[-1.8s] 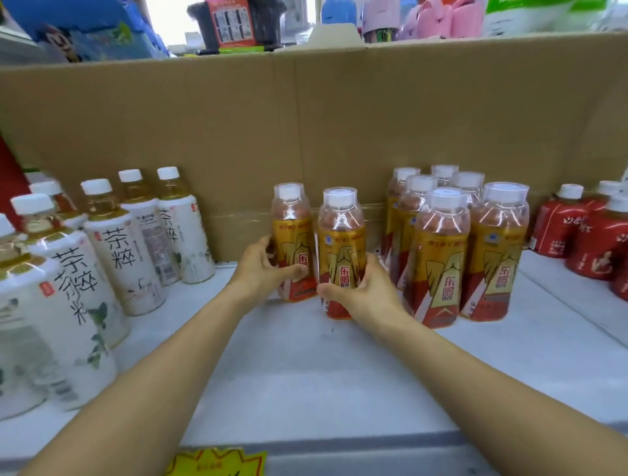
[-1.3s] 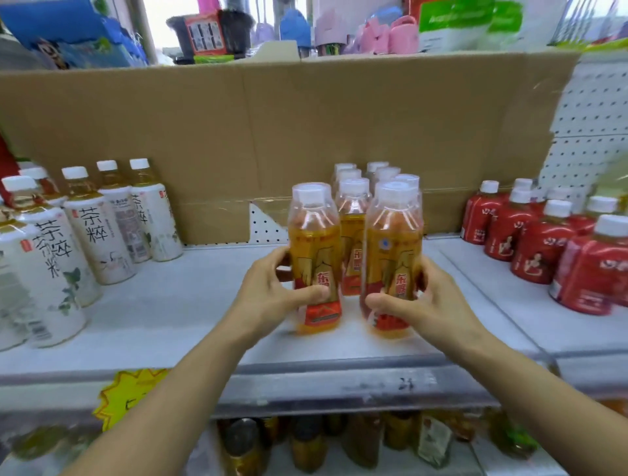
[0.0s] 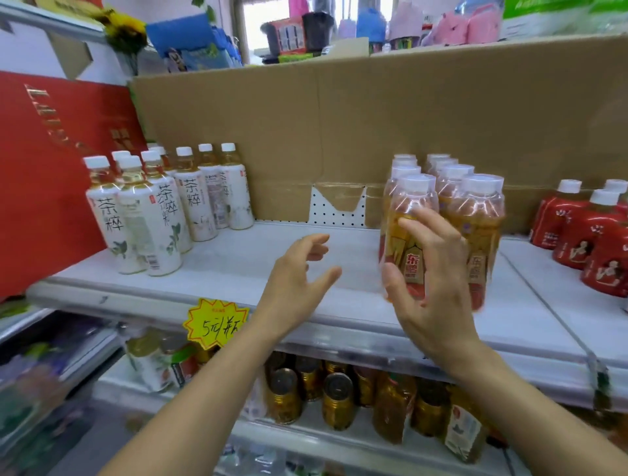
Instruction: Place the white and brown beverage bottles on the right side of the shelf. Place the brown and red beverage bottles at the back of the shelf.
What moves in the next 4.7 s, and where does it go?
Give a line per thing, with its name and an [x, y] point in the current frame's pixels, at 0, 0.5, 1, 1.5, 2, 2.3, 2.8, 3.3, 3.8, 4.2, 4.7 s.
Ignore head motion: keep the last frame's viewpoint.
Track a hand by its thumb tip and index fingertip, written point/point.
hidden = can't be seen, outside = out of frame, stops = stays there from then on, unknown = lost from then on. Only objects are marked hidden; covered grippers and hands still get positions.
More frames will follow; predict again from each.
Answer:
white-label tea bottle: [111, 217] [111, 217] [130, 222] [251, 204] [270, 194] [277, 191] [279, 189] [246, 175] stops
white-label tea bottle: [149, 218] [149, 218] [153, 220] [286, 204] [303, 197] [308, 190] [302, 189] [286, 156] stops
white-label tea bottle: [122, 167] [122, 167] [122, 167] [122, 167] [122, 167] [122, 167] [122, 167] [122, 167] [133, 203] [144, 207] [227, 197]
white-label tea bottle: [170, 204] [170, 204] [170, 204] [170, 204] [170, 204] [170, 204] [170, 204] [170, 204] [160, 203] [170, 206] [274, 197]
left hand: [340, 267]/[330, 233] [105, 209]/[87, 187] [138, 251]/[129, 223] [255, 230]/[249, 207] [275, 219]/[269, 195] [280, 214]/[273, 195] [284, 212]/[276, 194] [211, 214]/[210, 197] [151, 227]/[139, 206] [163, 244]/[159, 214] [247, 228]/[238, 201]
right hand: [386, 260]/[401, 218] [152, 220]/[176, 191] [139, 242]/[153, 213] [261, 212]/[295, 195] [286, 223]/[310, 204] [292, 215]/[316, 198] [285, 213]/[313, 198] [227, 200]/[237, 185] [156, 233]/[180, 214] [164, 240]/[182, 217] [257, 223]/[287, 208]

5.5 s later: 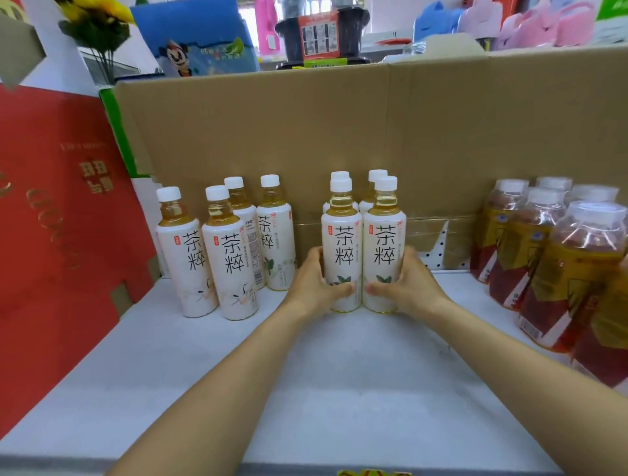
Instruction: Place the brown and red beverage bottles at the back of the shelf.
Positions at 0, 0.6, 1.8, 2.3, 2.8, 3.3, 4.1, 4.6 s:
white-label tea bottle: [341, 246] [339, 194] stops
white-label tea bottle: [384, 245] [386, 210] stops
white-label tea bottle: [185, 255] [183, 255] [330, 278] [347, 271] [340, 274] stops
white-label tea bottle: [229, 255] [224, 255] [395, 275] [397, 268] stops
white-label tea bottle: [246, 234] [246, 234] [246, 234] [246, 234] [238, 237] [221, 252] [231, 330] [250, 321]
white-label tea bottle: [276, 234] [276, 234] [276, 234] [276, 234] [274, 236] [267, 246] [320, 309] [321, 302]
left hand: [358, 286]/[332, 248] [196, 235]/[166, 212] [357, 326]/[324, 272] [366, 305]/[330, 251] [233, 182]/[230, 184] [220, 190]/[229, 189] [264, 226]/[264, 245] [295, 383]/[267, 296]
right hand: [363, 288]/[385, 249] [215, 251]/[246, 210] [380, 320]/[398, 282] [386, 282]/[411, 230] [249, 156]/[271, 152] [250, 188]/[257, 175] [304, 216]/[302, 202] [292, 350]/[317, 286]

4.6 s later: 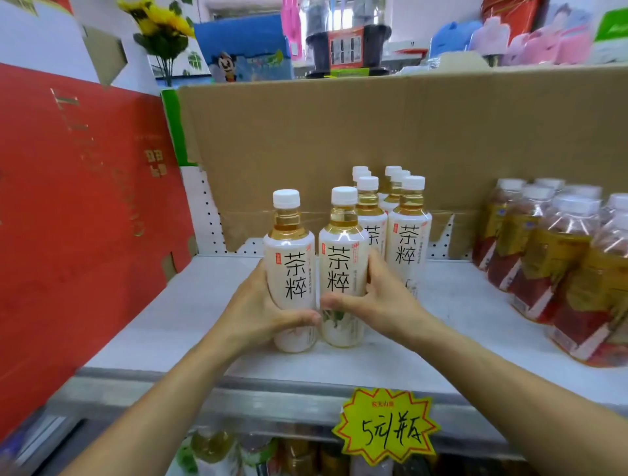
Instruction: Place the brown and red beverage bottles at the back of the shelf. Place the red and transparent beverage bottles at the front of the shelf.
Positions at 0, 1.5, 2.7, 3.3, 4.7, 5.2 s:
gold and red energy drink bottle: [601, 292] [601, 292] [601, 292] [596, 280] [584, 276] [602, 278]
white-label tea bottle: [290, 273] [368, 259] [380, 268] stops
white-label tea bottle: [343, 268] [414, 260] stops
left hand: [324, 321]/[300, 260] [393, 314]/[375, 246] [593, 331]/[545, 249] [603, 317]/[587, 252] [616, 319]/[545, 228] outside
right hand: [321, 299]/[341, 253] [395, 308]/[408, 253] outside outside outside outside

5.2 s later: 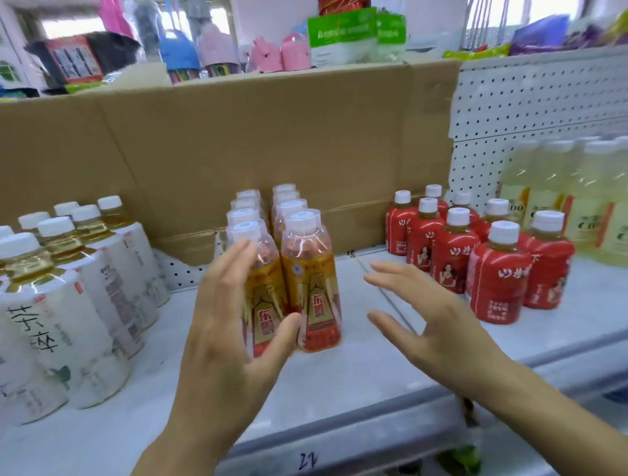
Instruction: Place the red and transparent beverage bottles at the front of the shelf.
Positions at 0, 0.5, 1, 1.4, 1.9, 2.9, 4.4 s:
small red juice bottle: [498, 275] [498, 275] [480, 269] [485, 268] [490, 267] [490, 267] hidden
small red juice bottle: [543, 262] [543, 262] [526, 258] [523, 259] [512, 262] stops
pale yellow C100 bottle: hidden outside outside outside outside [606, 209] [606, 220]
left hand: [303, 316]/[256, 237] [547, 315]/[475, 236] [501, 301]/[473, 239] [503, 296]/[467, 227] [560, 245]/[534, 190] outside/[594, 204] outside
right hand: [366, 314]/[360, 271] [573, 297]/[560, 229] [534, 279]/[522, 221] [536, 286]/[510, 221] [574, 264]/[565, 204] outside outside

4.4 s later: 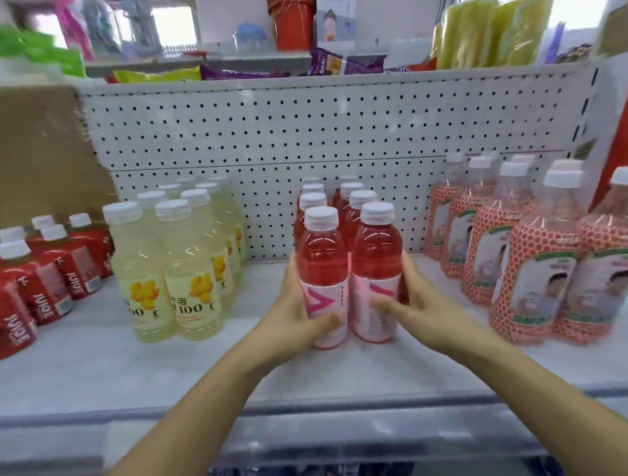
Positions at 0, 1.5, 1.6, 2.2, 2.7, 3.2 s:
red drink bottle with pink label: [376, 274] [362, 268] stops
clear bottle with red patterned label: [538, 260] [538, 260] [538, 260] [508, 248] stops
clear bottle with red patterned label: [599, 260] [599, 260] [599, 260] [557, 246] stops
left hand: [338, 320]/[321, 251] [561, 334]/[486, 250] [585, 322]/[509, 245] [533, 290]/[495, 241] [533, 297]/[506, 250] [531, 297]/[504, 249]
right hand: [366, 298]/[375, 242] outside outside [552, 277]/[558, 232] [556, 284]/[560, 243] [552, 286]/[551, 241]

